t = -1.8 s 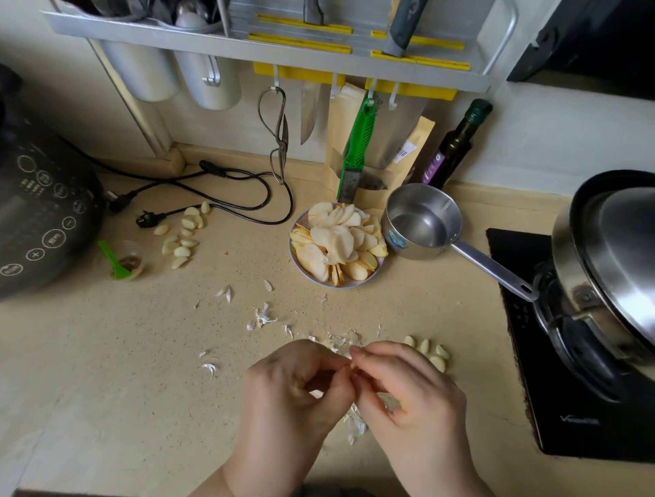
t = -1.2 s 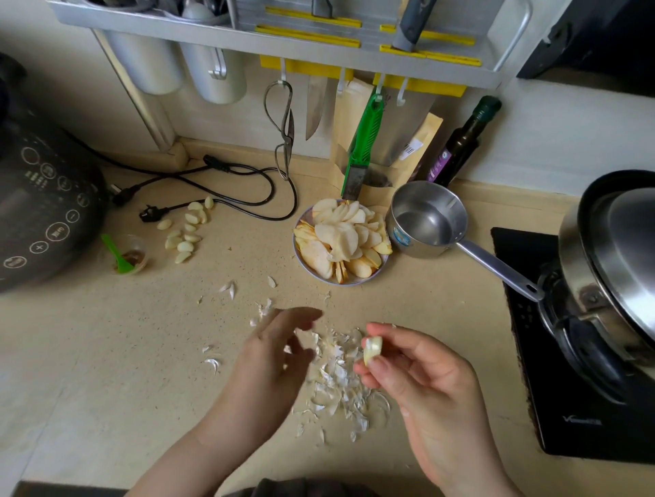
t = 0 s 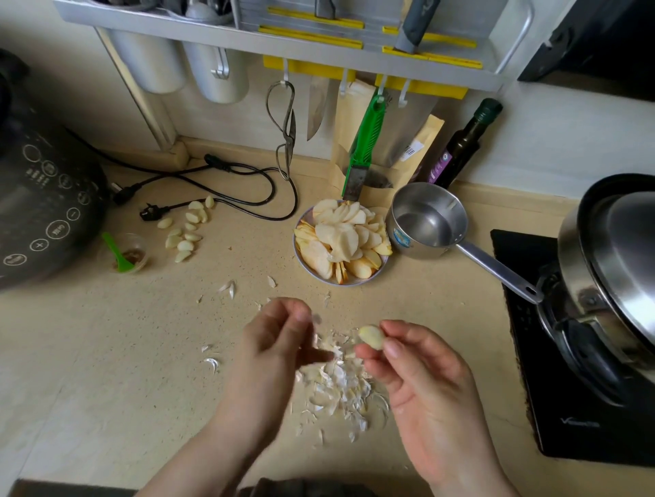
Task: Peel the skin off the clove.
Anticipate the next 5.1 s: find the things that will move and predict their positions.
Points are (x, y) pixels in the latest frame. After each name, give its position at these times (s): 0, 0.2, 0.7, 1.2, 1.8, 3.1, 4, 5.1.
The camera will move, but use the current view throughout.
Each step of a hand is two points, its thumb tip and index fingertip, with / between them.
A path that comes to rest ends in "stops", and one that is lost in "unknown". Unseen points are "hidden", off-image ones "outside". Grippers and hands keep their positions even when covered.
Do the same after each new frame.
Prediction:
garlic clove: (372, 336) (378, 335) (368, 353) (380, 351) (371, 342) stops
left hand: (317, 313)/(320, 326) (302, 334)/(324, 298) (354, 357)/(366, 355) (329, 344)/(350, 344) (370, 358)/(376, 354) (374, 356)/(376, 350) (366, 354)/(360, 356) (370, 347)/(376, 344)
right hand: (384, 355)/(377, 333) (387, 352)/(380, 329) (364, 364)/(367, 341) (383, 365)/(376, 341) (369, 365)/(382, 354) (375, 373)/(377, 351) (362, 360)/(359, 318) (368, 359)/(372, 317)

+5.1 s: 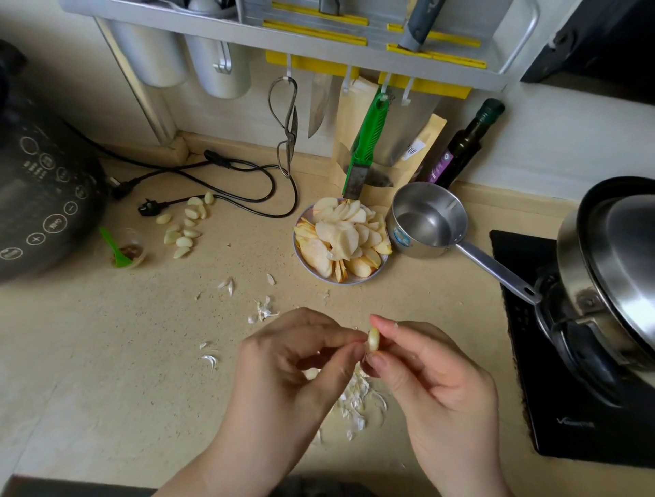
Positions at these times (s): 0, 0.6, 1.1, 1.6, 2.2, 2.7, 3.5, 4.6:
garlic clove: (374, 339) (381, 343) (356, 355) (336, 354) (355, 356) (352, 379) (363, 353) (360, 367)
left hand: (373, 346)/(378, 342) (303, 304)/(303, 333) (359, 361)/(361, 354) (330, 362)/(339, 350) (368, 366)/(357, 352) (336, 377)/(342, 389) (311, 334)/(314, 356) (354, 375)/(361, 377)
right hand: (370, 358)/(375, 316) (386, 361)/(365, 322) (358, 364)/(357, 360) (371, 371)/(347, 344) (356, 378)/(358, 353) (355, 387)/(347, 373) (359, 364)/(366, 342) (358, 378)/(349, 360)

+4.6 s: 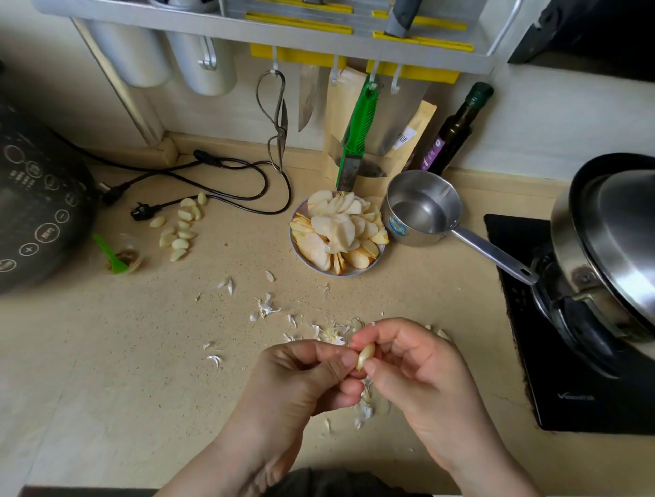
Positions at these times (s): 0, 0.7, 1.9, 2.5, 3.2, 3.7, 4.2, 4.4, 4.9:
garlic clove: (365, 356) (353, 333) (359, 344) (370, 362) (365, 333) (371, 333) (360, 338) (351, 339) (352, 353)
left hand: (359, 364)/(366, 366) (361, 360)/(352, 316) (374, 372)/(370, 340) (385, 393)/(379, 374) (395, 379)/(377, 343) (374, 356)/(371, 334) (361, 370)/(367, 338) (374, 376)/(359, 346) (369, 393)/(356, 364)
right hand: (364, 367)/(354, 350) (364, 342)/(360, 312) (366, 351)/(359, 335) (376, 354)/(386, 360) (390, 333)/(398, 348) (365, 350)/(355, 311) (368, 354)/(352, 321) (365, 360)/(358, 344) (361, 374)/(358, 370)

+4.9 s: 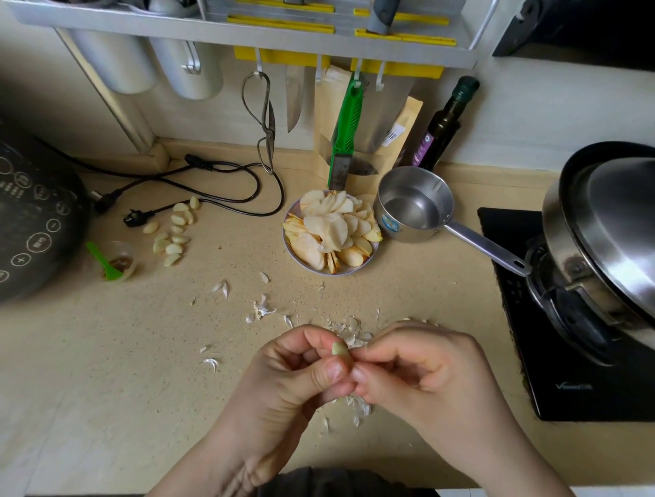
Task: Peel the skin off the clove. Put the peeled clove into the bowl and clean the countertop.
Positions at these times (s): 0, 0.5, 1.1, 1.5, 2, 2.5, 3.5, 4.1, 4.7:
left hand: (355, 389)/(345, 361) (346, 367)/(342, 356) (438, 349)/(442, 343) (428, 362)/(436, 356) (453, 440)/(468, 434) outside outside outside outside
right hand: (349, 371)/(346, 367) (369, 349)/(369, 351) (427, 448)/(421, 434) (456, 435)/(445, 429) (505, 487)/(505, 462) outside outside outside outside

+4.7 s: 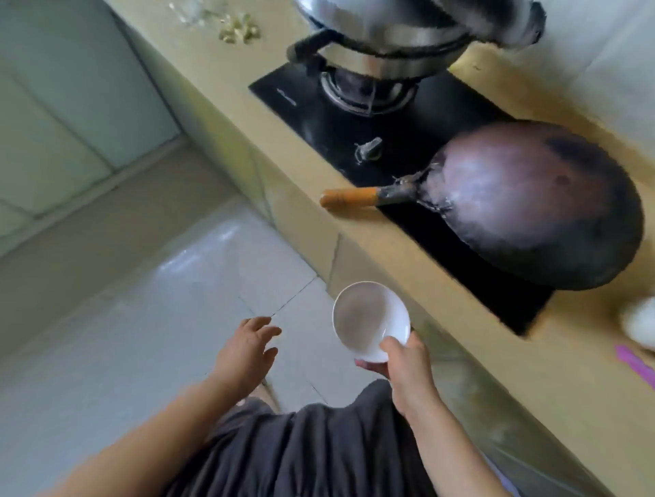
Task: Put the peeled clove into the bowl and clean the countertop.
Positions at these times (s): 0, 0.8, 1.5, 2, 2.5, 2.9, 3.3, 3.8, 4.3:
small white bowl: (370, 322) (165, 135) outside outside stops
handful of peeled garlic cloves: (238, 29) (238, 29) (238, 29) (238, 29) (239, 26) outside outside stops
pile of papery garlic skins: (192, 10) (192, 10) (192, 10) (201, 13) outside outside stops
left hand: (276, 344)/(280, 326) (128, 219)/(132, 218) outside (212, 23)/(230, 21) outside outside/(219, 7) (207, 2)/(221, 13) (214, 28)/(212, 20) (215, 18)/(214, 18)
right hand: (384, 346)/(381, 321) (193, 154)/(191, 150) (264, 3)/(273, 2) (242, 0)/(272, 22) (234, 36)/(239, 28) outside outside outside (235, 32)/(237, 29)

